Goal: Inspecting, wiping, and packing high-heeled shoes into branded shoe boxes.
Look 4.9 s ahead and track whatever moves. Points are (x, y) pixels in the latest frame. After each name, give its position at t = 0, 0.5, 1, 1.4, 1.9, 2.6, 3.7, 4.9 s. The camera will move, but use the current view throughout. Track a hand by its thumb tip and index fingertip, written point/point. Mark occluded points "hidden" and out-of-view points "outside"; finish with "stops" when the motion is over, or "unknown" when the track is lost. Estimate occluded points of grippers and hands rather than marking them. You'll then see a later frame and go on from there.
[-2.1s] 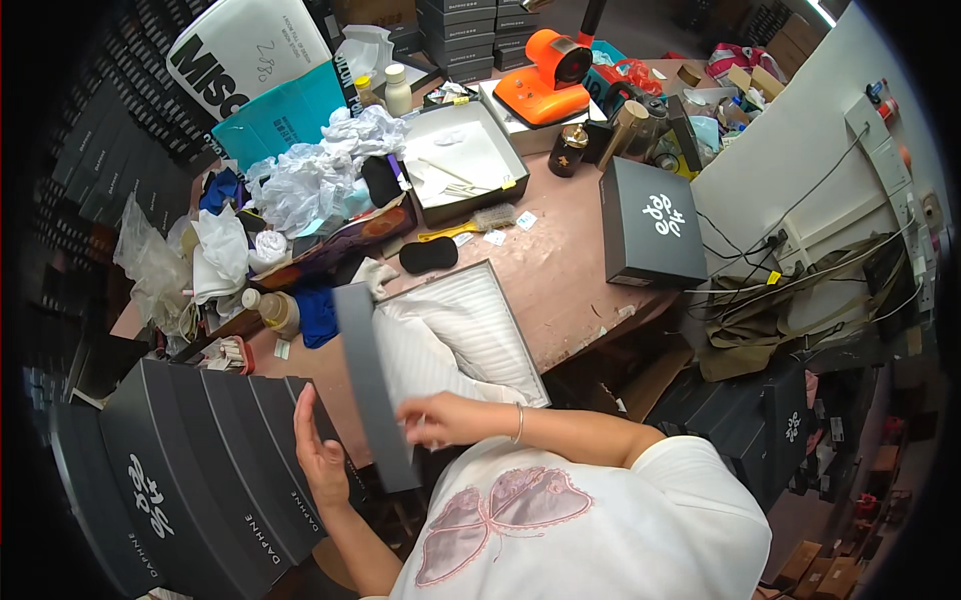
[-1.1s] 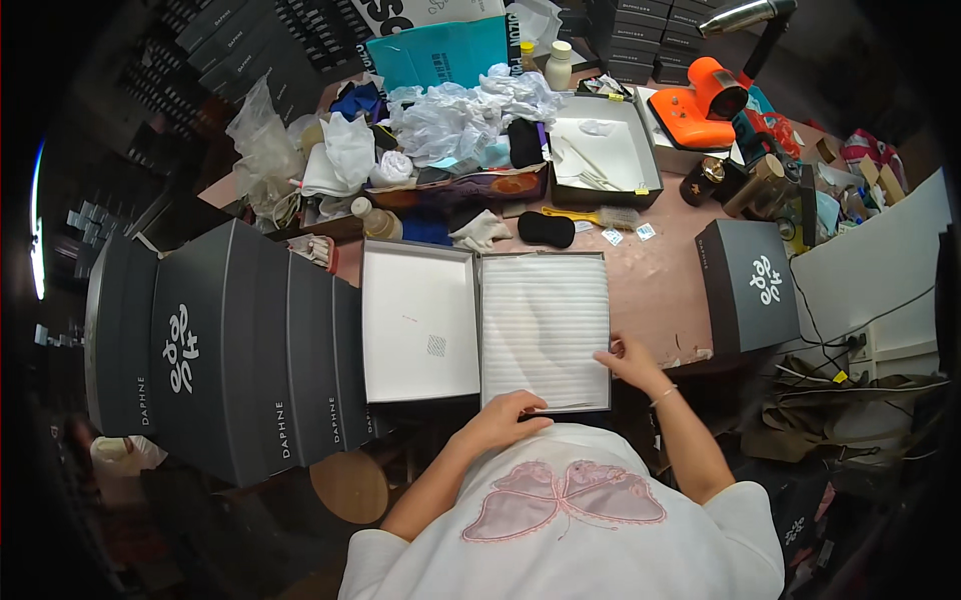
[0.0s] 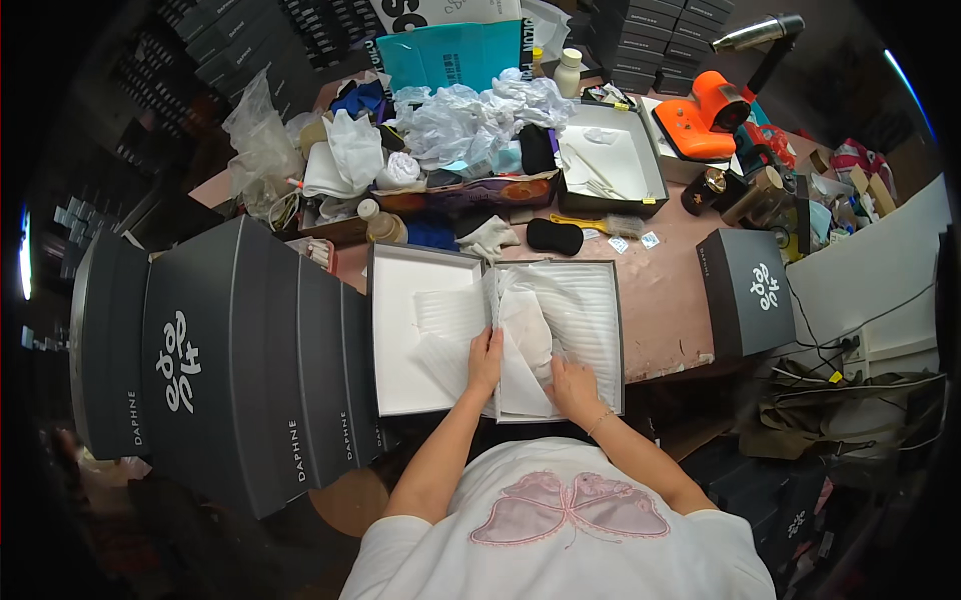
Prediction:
white ribbed foam sheet: (578, 322) (566, 305) stops
white tissue shoe wrapper: (526, 342) (552, 333) (503, 342) (496, 369) (503, 349) (520, 409) (405, 312) (405, 312)
champagne satin high-heeled shoe: (529, 342) (554, 342) (502, 353) (493, 368) (492, 360) (489, 405) (504, 365) (443, 365)
left hand: (501, 333)/(496, 325) (531, 388)/(495, 340) (468, 354)/(483, 340) (457, 364)/(458, 329) (434, 343)/(461, 320) (437, 377)/(464, 362) (449, 349)/(511, 331) (403, 349)/(441, 349)
right hand: (549, 385)/(556, 364) (579, 350)/(567, 335) (544, 357)/(557, 314) (545, 383)/(514, 344) (508, 386)/(491, 369) (617, 474)/(579, 421) (555, 428)/(549, 417) (590, 174)/(575, 167)

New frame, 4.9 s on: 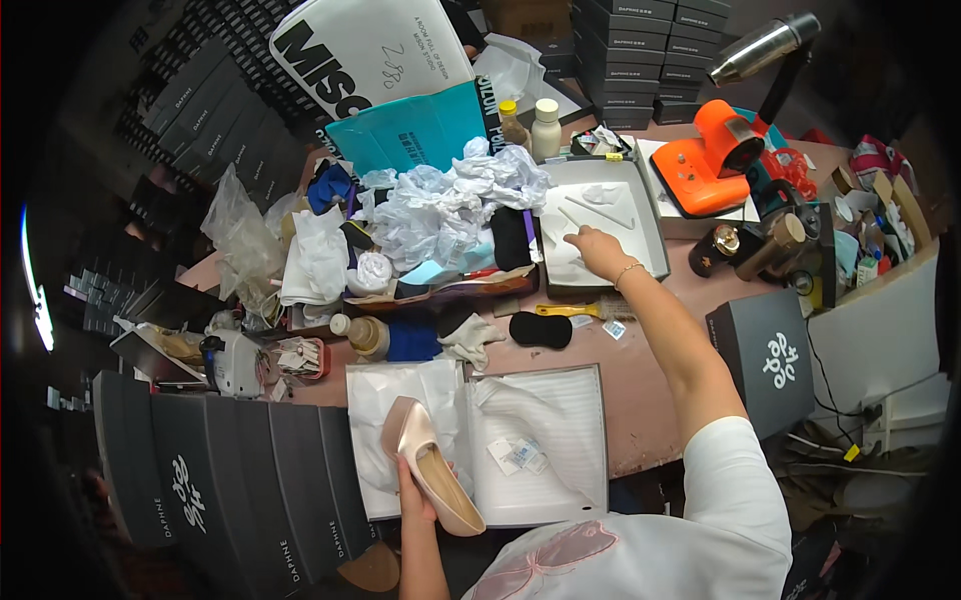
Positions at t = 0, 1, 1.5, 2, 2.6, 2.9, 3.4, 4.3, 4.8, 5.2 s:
champagne satin high-heeled shoe: (431, 466) (438, 471) (440, 475) (441, 476) (448, 459) (454, 453) stops
white paper pad: hidden hidden hidden hidden (561, 259) (607, 256) (404, 316) (436, 270) hidden hidden
left hand: (391, 455)/(430, 450) (414, 463)/(425, 458) (411, 468)/(434, 464) (412, 468)/(436, 464) (428, 452)/(427, 447) (434, 441)/(431, 440) (449, 445)/(442, 439) stops
right hand: (584, 248)/(567, 241) (605, 233)/(607, 222) (608, 191)/(616, 188) (613, 213)/(620, 194) (558, 270)/(567, 246) (593, 254)/(590, 241) (429, 317)/(407, 303) (423, 278)/(428, 267) (435, 285)/(437, 275) (431, 280)/(432, 279)

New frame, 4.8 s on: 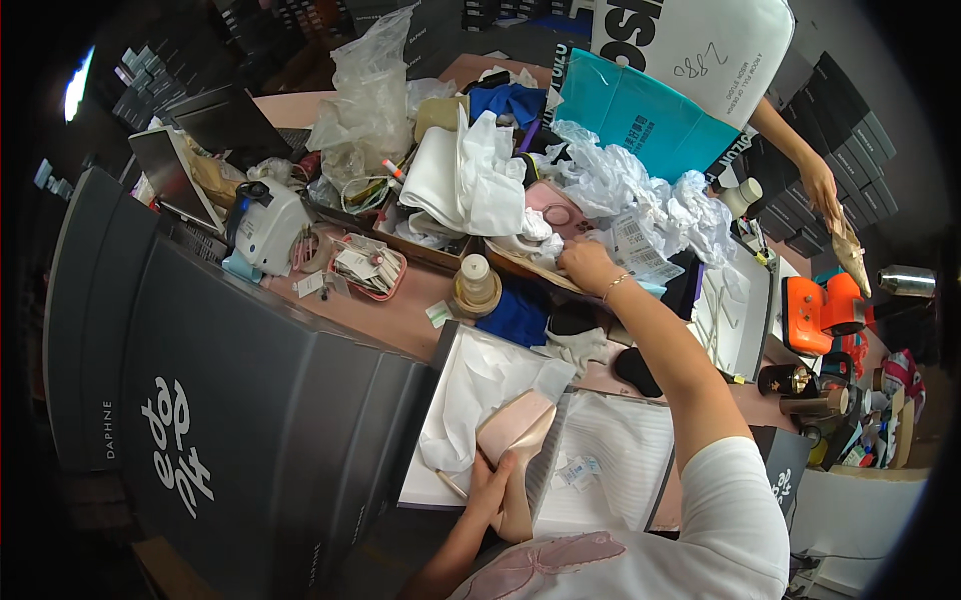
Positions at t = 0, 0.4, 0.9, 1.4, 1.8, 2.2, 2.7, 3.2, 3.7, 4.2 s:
champagne satin high-heeled shoe: (515, 454) (512, 453) (508, 473) (540, 512) (516, 493) (538, 517) (531, 509) (536, 511) (557, 509) outside
crumpled tissue stuffing wad: hidden hidden hidden hidden (576, 471) (573, 438) stops
left hand: (513, 453)/(491, 434) (510, 449)/(488, 429) (485, 460)/(493, 434) (512, 478)/(559, 483) (481, 467)/(534, 475) (505, 486)/(551, 484) (498, 484)/(537, 478) (510, 488)/(544, 478) (535, 521)/(521, 452) outside/(585, 591)
right hand: (561, 270)/(565, 260) (563, 264)/(561, 262) (650, 390)/(649, 372) (548, 498)/(549, 490) (574, 508)/(582, 497) (545, 500)/(544, 493) (543, 505)/(546, 497) (534, 496)/(541, 493) (617, 507)/(587, 470) outside/(637, 553)

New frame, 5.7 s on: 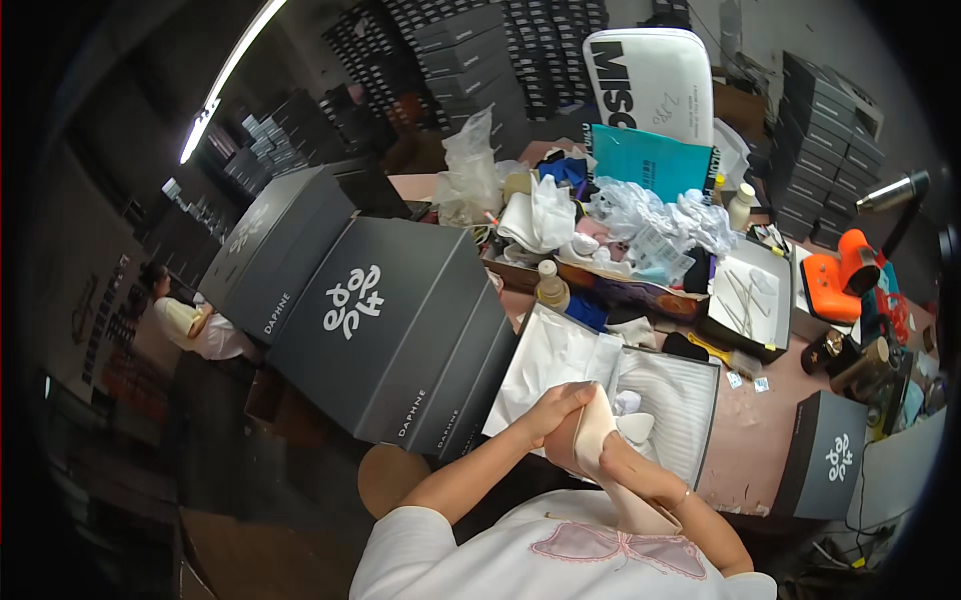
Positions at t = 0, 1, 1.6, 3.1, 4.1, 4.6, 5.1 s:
champagne satin high-heeled shoe: (604, 456) (608, 470) (576, 487) (563, 462) (539, 465) (578, 457) (583, 450)
white cardboard toe insert: (637, 427) (637, 427) (637, 427) (637, 427) (543, 439) (580, 438) (586, 429)
crumpled tissue stuffing wad: (628, 402) (628, 402) (628, 402) (628, 402) (619, 401) (619, 435) (619, 435)
left hand: (590, 386)/(599, 392) (618, 504)/(608, 439) (577, 523)/(555, 470) (537, 418)/(584, 430) (510, 421)/(559, 430) (555, 414)/(595, 430) (559, 408)/(600, 424)
right hand: (602, 454)/(589, 451) (685, 464)/(623, 443) (652, 497)/(580, 469) (647, 426)/(649, 418) (618, 412)/(624, 394) (621, 485)/(634, 477) (624, 454)/(634, 438)

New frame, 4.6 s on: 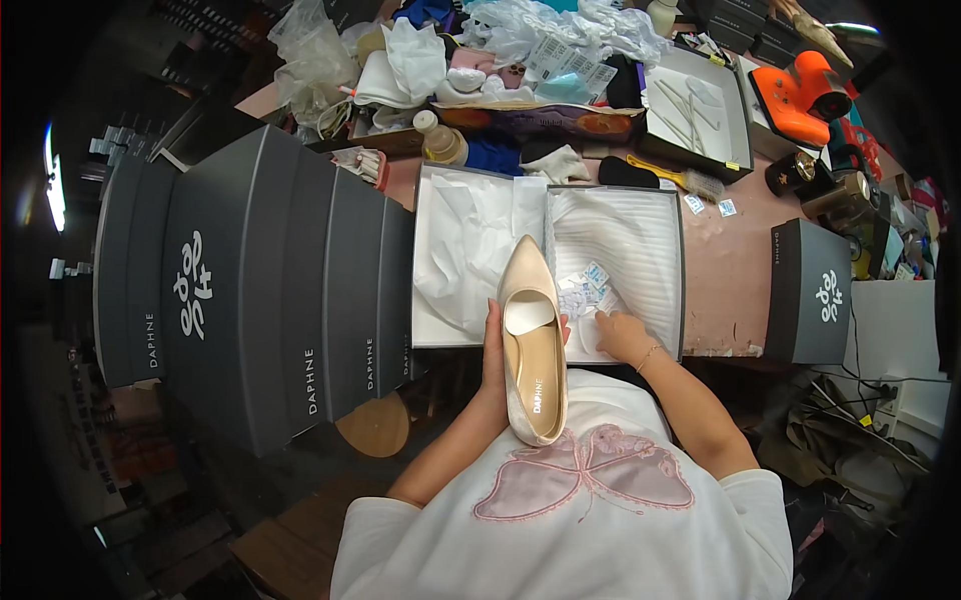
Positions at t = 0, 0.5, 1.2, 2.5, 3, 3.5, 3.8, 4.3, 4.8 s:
champagne satin high-heeled shoe: (533, 342) (535, 334) (550, 339) (546, 325) (539, 321) (537, 322) (544, 325) (546, 331) (515, 337)
white cardboard toe insert: (529, 315) (531, 304) hidden (559, 313) (540, 325) hidden hidden hidden (513, 302)
left hand: (486, 299)/(544, 302) (488, 292)/(547, 294) (512, 299)/(553, 298) (503, 290)/(551, 287) (505, 290)/(545, 281) (499, 290)/(533, 286) (510, 290)/(529, 281) (508, 295)/(545, 290) (473, 298)/(528, 300)
right hand: (594, 345)/(605, 332) (587, 321)/(594, 299) (542, 314)/(547, 306) (584, 305)/(584, 280) (560, 354)/(559, 333) (557, 363)/(550, 342) (545, 327)/(550, 320) (547, 321)/(545, 318) (585, 323)/(594, 307)

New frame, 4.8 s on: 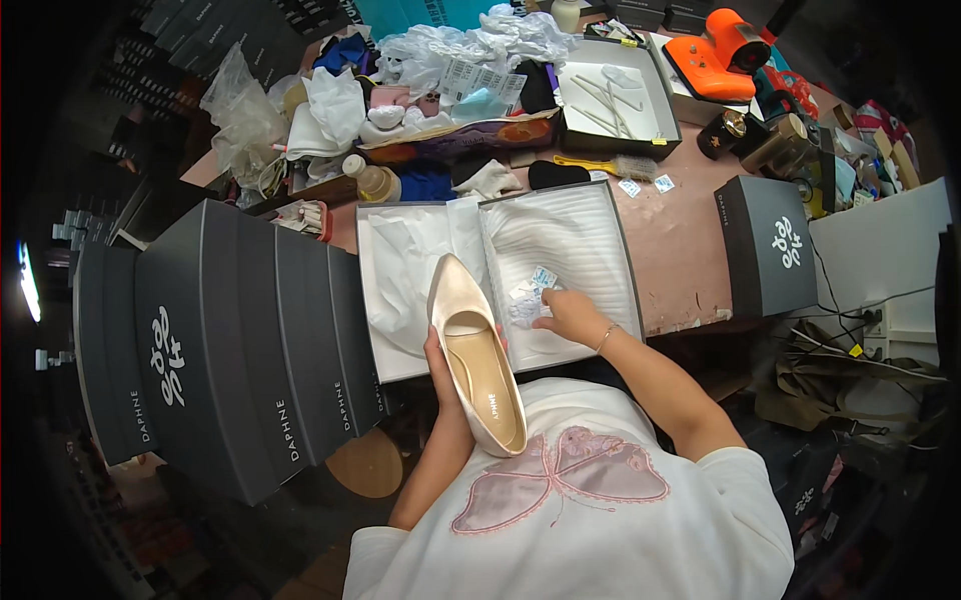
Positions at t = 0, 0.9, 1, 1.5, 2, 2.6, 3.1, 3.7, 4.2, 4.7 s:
white ribbed foam sheet: (566, 255) (566, 255) (566, 255) (566, 255) (566, 255) (565, 253) (566, 229) (646, 213) (666, 209) (666, 209)
champagne satin high-heeled shoe: (475, 355) (504, 366) (469, 360) (473, 359) (490, 357) (467, 301) (458, 293) stops
white cardboard toe insert: (466, 322) (465, 320) (465, 320) (469, 317) (485, 308) hidden hidden hidden hidden hidden
crumpled tissue stuffing wad: (524, 306) (526, 295) (527, 293) (482, 342) (488, 319) hidden hidden hidden hidden hidden
shoe wrapped in white tissue: hidden hidden hidden hidden hidden hidden hidden (544, 233) (543, 227) (544, 205)
left hand: (426, 327)/(480, 317) (460, 323)/(493, 311) (431, 333)/(488, 325) (434, 325)/(488, 313) (448, 319)/(505, 313) (434, 289)/(386, 264) (625, 311)/(610, 264) (616, 302)/(599, 258) (560, 327)/(554, 304) (537, 299)/(530, 268)
right hand: (545, 328)/(551, 311) (486, 308)/(464, 258) (519, 305)/(507, 251) (500, 353)/(491, 334) (489, 330)/(494, 289) (585, 278)/(586, 249) (590, 323)/(574, 306) (679, 208)/(687, 169) (579, 252)/(569, 224) (561, 259)/(567, 251)

